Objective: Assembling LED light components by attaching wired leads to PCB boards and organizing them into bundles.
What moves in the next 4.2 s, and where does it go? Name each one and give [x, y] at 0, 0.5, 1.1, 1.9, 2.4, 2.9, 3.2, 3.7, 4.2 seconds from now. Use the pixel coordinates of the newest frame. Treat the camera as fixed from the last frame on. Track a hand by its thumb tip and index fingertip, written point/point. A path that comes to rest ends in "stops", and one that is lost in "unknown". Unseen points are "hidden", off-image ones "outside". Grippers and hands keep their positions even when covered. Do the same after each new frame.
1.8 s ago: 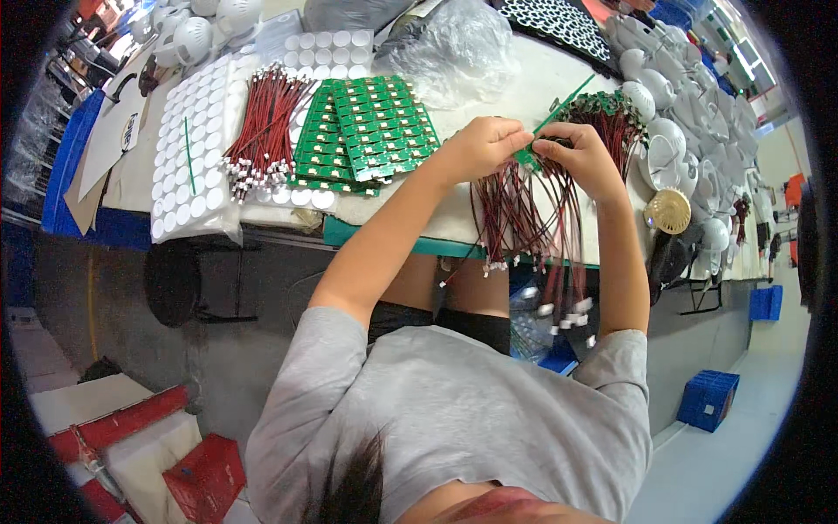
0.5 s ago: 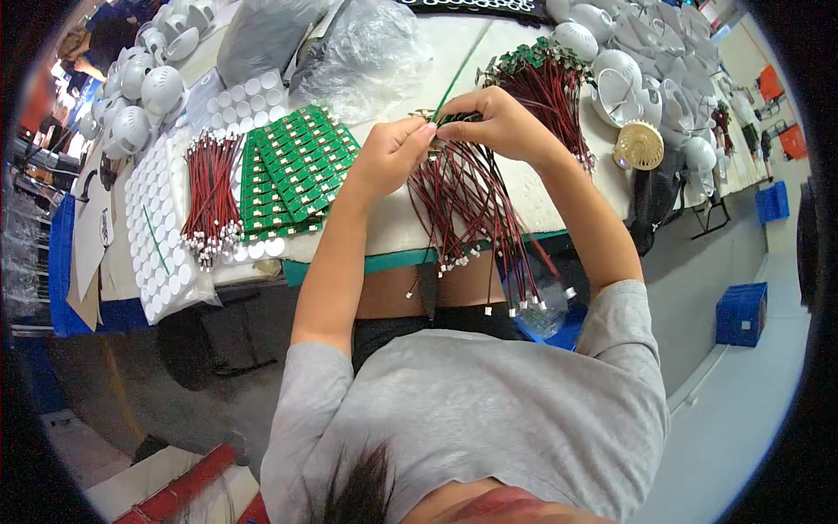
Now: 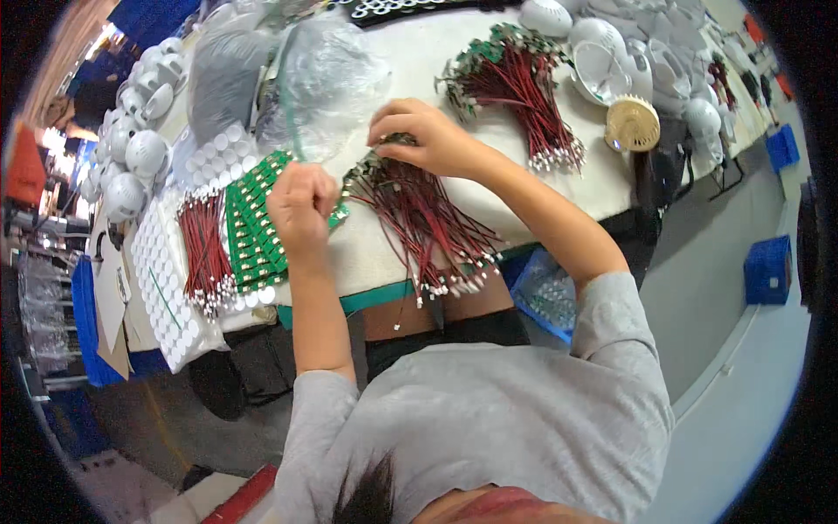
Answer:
thin green PCB edge strip: [287, 107] [553, 261] hidden hidden hidden hidden hidden hidden hidden
bundle of red wires with small green boards: [414, 212] [434, 202] [420, 200] [389, 133] [365, 136] [381, 147] [386, 147] [413, 144] [418, 150]
bundle of red wires with small green boards: [520, 89] [520, 89] [520, 89] [513, 76] [509, 67] [517, 64] [517, 50] [480, 139] [476, 156]
left hand: [301, 167]/[315, 196] [425, 255]/[429, 236] [413, 241]/[462, 214] [407, 110]/[399, 101] [372, 69]/[367, 91] [432, 134]/[423, 115] [432, 150]/[422, 129] [485, 114]/[420, 76] [491, 128]/[428, 52]
right hand: [384, 157]/[374, 143] [588, 237]/[574, 239] [498, 260]/[510, 215] [522, 134]/[552, 103] [534, 110]/[540, 95] [540, 113]/[549, 93] [550, 94]/[556, 76] [497, 90]/[506, 88] [480, 100]/[491, 90]

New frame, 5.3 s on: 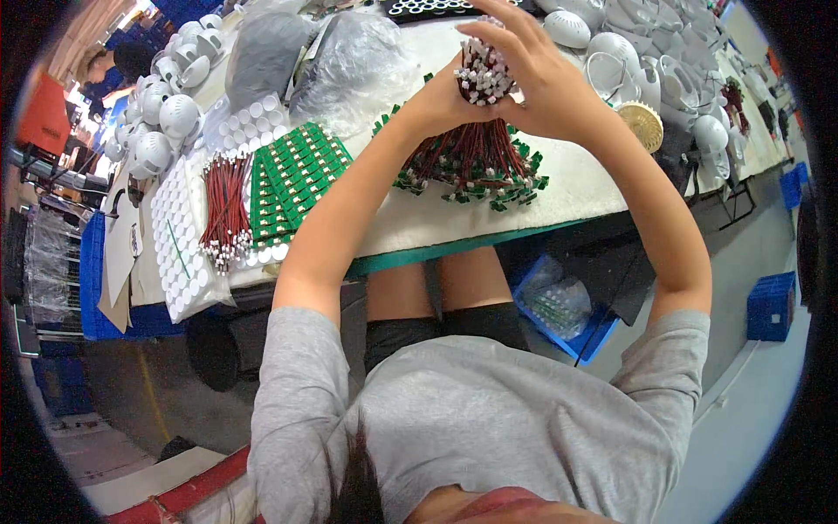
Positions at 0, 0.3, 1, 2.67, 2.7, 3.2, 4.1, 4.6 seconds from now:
bundle of red wires with small green boards: [471, 141] [471, 143] [469, 141] [472, 152] [475, 152] [481, 166] [482, 169] [480, 187]
left hand: [509, 116]/[500, 52] [504, 110]/[501, 71] [502, 105]/[493, 73] [508, 107]/[498, 73] [509, 108]/[499, 70] [517, 133]/[519, 96] [539, 127]/[487, 57] [556, 135]/[533, 85]
right hand: [502, 86]/[472, 24] [530, 194]/[557, 180] [540, 189]/[531, 164] [510, 124]/[518, 138] [518, 111]/[524, 127] [529, 112]/[517, 113] [482, 112]/[481, 86] [472, 140]/[475, 128]

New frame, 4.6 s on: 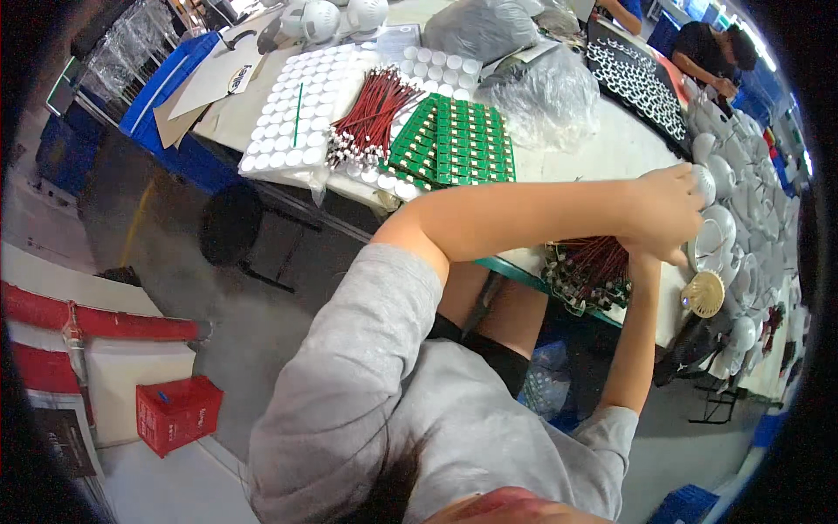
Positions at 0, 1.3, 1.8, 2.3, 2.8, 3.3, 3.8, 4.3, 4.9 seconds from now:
bundle of red wires with small green boards: [600, 259] [609, 249] [607, 249] [612, 250] [609, 252] [608, 250] [611, 254] [600, 241] [582, 228]
thin rubber band: hidden hidden hidden hidden hidden [499, 200] [575, 189] [539, 189] [535, 181]
left hand: [676, 263]/[682, 220] [368, 70]/[351, 53] [339, 102]/[319, 86] [278, 95]/[276, 88] [282, 102]/[279, 105] [475, 180]/[489, 204] [575, 230]/[598, 181] [522, 205]/[561, 190] [539, 205]/[555, 173]
right hand: [614, 222]/[621, 215] [629, 221]/[632, 219] [627, 227]/[631, 225] [628, 227]/[634, 228] [624, 228]/[627, 229] [624, 225]/[626, 226] [625, 224]/[625, 224] [609, 215]/[617, 202] [585, 199]/[595, 177]

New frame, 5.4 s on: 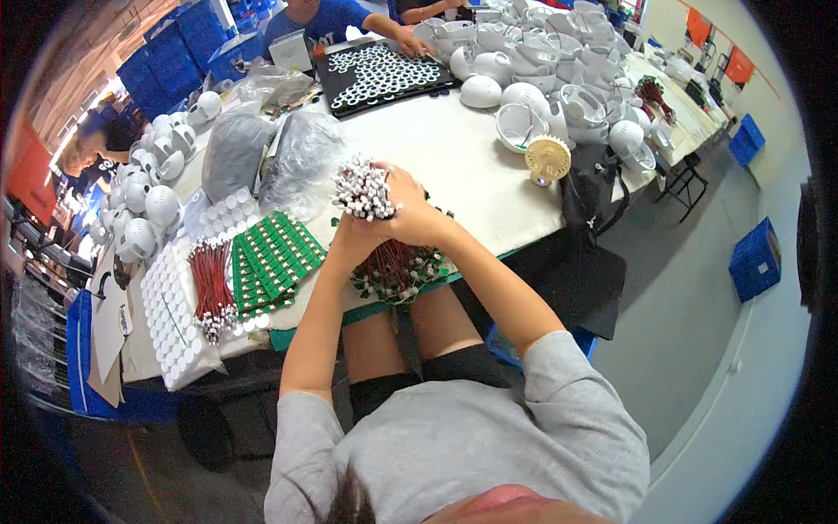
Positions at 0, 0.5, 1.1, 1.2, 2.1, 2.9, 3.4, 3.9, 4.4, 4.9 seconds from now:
bundle of red wires with small green boards: [386, 244] [388, 229] [390, 234] [385, 233] [407, 230] [400, 231] [394, 236] [381, 241] [392, 251] [392, 259]
thin rubber band: hidden hidden hidden hidden hidden hidden [419, 142] [406, 187] [404, 189] [389, 189]
left hand: [401, 223]/[389, 187] [407, 206]/[398, 188] [417, 203]/[399, 180] [414, 203]/[404, 184] [416, 202]/[402, 187] [407, 204]/[397, 196] [397, 205]/[390, 197] [391, 212]/[377, 179] [390, 214]/[382, 183] [385, 187]/[380, 161]
right hand: [361, 225]/[366, 173] [392, 221]/[397, 215] [413, 217]/[410, 217] [409, 188]/[385, 184] [477, 106]/[424, 111] [474, 198]/[485, 222] [393, 156]/[394, 121] [356, 234]/[380, 127] [356, 214]/[387, 131] [355, 196]/[371, 128]

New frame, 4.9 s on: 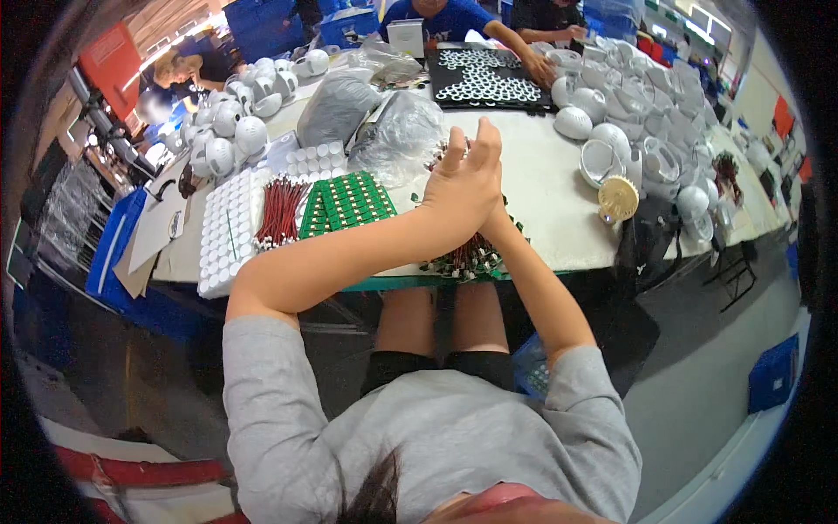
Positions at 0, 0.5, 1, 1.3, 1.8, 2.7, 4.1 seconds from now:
bundle of red wires with small green boards: [467, 236] [460, 236] [448, 232] [451, 229] [465, 226] [453, 231] hidden
thin rubber band: [479, 179] [467, 174] [453, 170] [429, 157] hidden hidden hidden
left hand: [477, 176]/[479, 152] [458, 176]/[462, 152] [424, 173]/[421, 167] [416, 139]/[413, 141] [459, 179]/[457, 182] [410, 220]/[415, 207] [355, 379]/[362, 375]
right hand: [454, 170]/[481, 121] [436, 177]/[454, 130] [433, 186]/[443, 139] [442, 194]/[438, 155] [457, 193]/[467, 153] [435, 212]/[442, 193] [640, 112]/[653, 92]

